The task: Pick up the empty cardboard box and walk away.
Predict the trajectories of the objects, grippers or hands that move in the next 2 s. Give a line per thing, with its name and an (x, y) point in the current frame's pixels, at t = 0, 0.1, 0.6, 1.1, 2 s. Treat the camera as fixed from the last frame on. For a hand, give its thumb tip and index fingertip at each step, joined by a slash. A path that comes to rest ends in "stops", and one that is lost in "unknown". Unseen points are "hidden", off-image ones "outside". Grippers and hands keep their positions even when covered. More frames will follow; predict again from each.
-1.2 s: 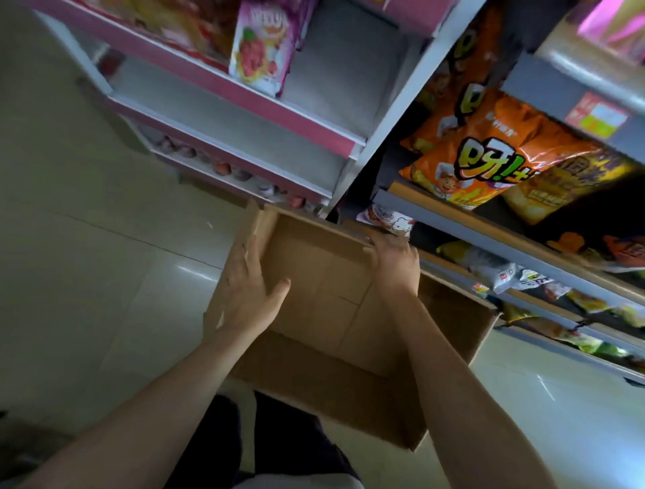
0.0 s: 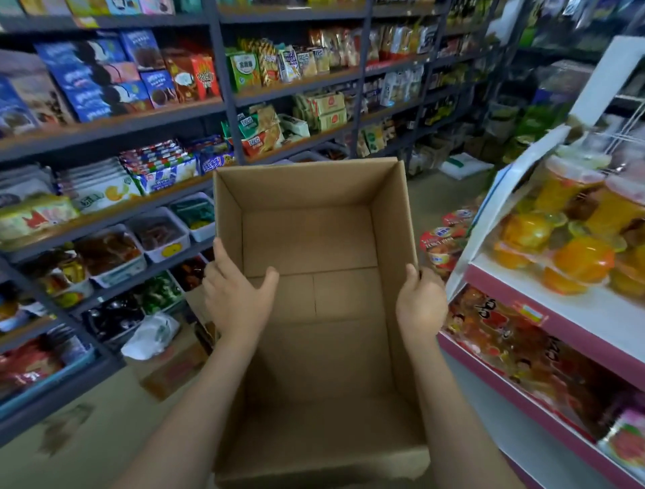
empty brown cardboard box: (317, 318) (310, 287) (296, 207) (329, 167) (362, 179)
left hand: (269, 267)/(211, 241) (268, 234)/(215, 209) (265, 181)/(242, 165) (310, 147)/(303, 133) (348, 168)/(342, 162)
right hand: (416, 265)/(420, 271) (396, 239)/(404, 248) (347, 175)/(365, 186) (373, 153)/(383, 165) (386, 173)/(397, 178)

